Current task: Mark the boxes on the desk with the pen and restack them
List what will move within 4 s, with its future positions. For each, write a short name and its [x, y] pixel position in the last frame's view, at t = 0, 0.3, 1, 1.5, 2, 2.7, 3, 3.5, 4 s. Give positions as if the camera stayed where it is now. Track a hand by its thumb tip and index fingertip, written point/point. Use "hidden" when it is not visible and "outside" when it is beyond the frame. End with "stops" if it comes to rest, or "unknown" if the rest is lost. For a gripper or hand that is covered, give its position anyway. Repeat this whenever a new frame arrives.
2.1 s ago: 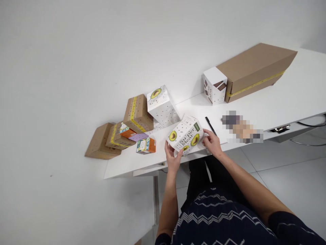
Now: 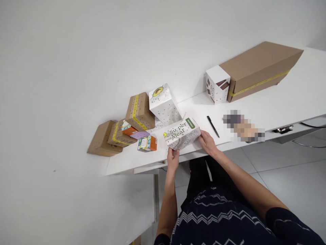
small white avocado-print box: [182, 133] [183, 134] [185, 133] [189, 136] stops
black pen: [213, 126] [213, 126] [211, 124] [221, 115] [201, 120] [194, 124] [194, 124] [214, 123] [204, 133]
left hand: [178, 149]/[175, 143] [181, 150]/[180, 146] [185, 147]/[181, 139] [195, 153]/[193, 145] [195, 139]/[197, 135] [193, 140]/[196, 137] stops
right hand: [200, 136]/[195, 130] [201, 128]/[196, 123] [211, 129]/[214, 128] [212, 120]/[214, 120] [193, 122]/[192, 123] [189, 126]/[189, 129] [189, 126]/[189, 129] [209, 121]/[206, 117] [211, 133]/[202, 127]

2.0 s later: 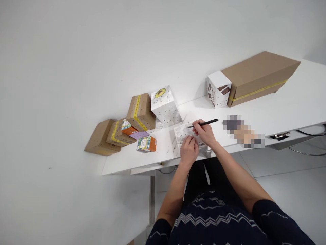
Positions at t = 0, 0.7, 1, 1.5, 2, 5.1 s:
black pen: [203, 123] [195, 126] [195, 126] [215, 127] [204, 136] hidden
smartphone in illustrated case: [243, 132] [243, 132] [243, 132] [243, 132] [243, 132] [207, 139]
right hand: [195, 124]/[193, 126] [190, 128]/[190, 131] [190, 128]/[190, 131] [210, 124]/[207, 120] [211, 137]/[203, 130] [213, 133]/[197, 132]

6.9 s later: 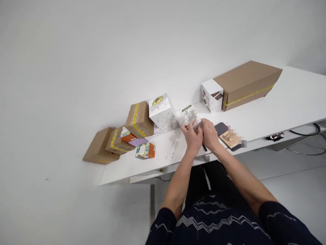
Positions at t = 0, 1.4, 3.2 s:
small white avocado-print box: [192, 118] [205, 101] [205, 101]
large white avocado-print box: [164, 113] [167, 111] [179, 137]
black pen: [204, 146] [200, 136] [206, 132]
left hand: [198, 126]/[193, 120] [174, 112]/[164, 108] [174, 159]/[170, 152]
right hand: [200, 127]/[199, 120] [204, 145]/[200, 138] [204, 135]/[197, 131]

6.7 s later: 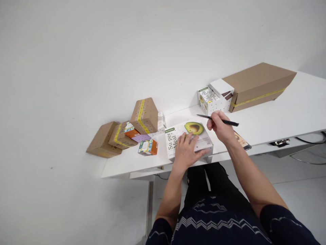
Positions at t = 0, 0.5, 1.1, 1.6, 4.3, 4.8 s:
black pen: [218, 120] [203, 119] [198, 121] [203, 120] hidden hidden
smartphone in illustrated case: [240, 140] [240, 140] [240, 140] [240, 140] [191, 148] [192, 149]
right hand: [211, 115]/[211, 118] [192, 122]/[193, 124] [191, 125]/[193, 127] [195, 120]/[196, 122] [196, 140]/[180, 142] [196, 140]/[180, 142]

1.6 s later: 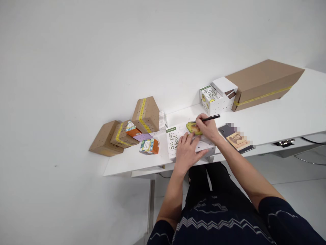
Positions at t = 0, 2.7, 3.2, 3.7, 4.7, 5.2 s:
large white avocado-print box: [190, 141] [191, 139] [191, 139] [188, 140] [182, 130] [187, 116]
black pen: [205, 119] hidden hidden hidden [212, 132] [224, 132]
smartphone in illustrated case: [236, 139] [192, 148] [193, 149] [210, 140] [243, 136] [243, 136]
right hand: [197, 119]/[198, 122] [198, 140]/[181, 142] [198, 140]/[182, 142] [218, 132]/[199, 131] [208, 139]/[204, 133] [215, 140]/[213, 137]

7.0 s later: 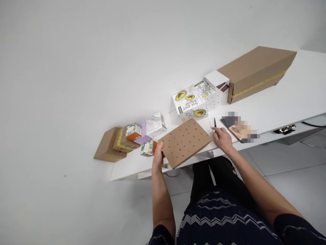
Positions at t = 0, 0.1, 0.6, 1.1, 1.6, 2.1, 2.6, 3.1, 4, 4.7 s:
black pen: [215, 125] [215, 125] [215, 125] [215, 125] [215, 125] [215, 125] [224, 126] [195, 126] [190, 128] [190, 128]
dotted brown box with yellow tape: [185, 142] [187, 141] [189, 140] [189, 137] [189, 137] [192, 138] [191, 138] stops
left hand: [161, 142]/[165, 140] [165, 139]/[168, 138] [178, 153]/[168, 141] [170, 150]/[175, 148] [171, 151]/[174, 148] unknown
right hand: [215, 133]/[212, 128] [215, 133]/[211, 129] [214, 135]/[210, 136] [218, 136]/[211, 136] [216, 139]/[209, 137] [218, 139]/[212, 137] [223, 128]/[224, 122] [194, 123]/[191, 125] [187, 129]/[186, 129] [187, 128]/[186, 129]

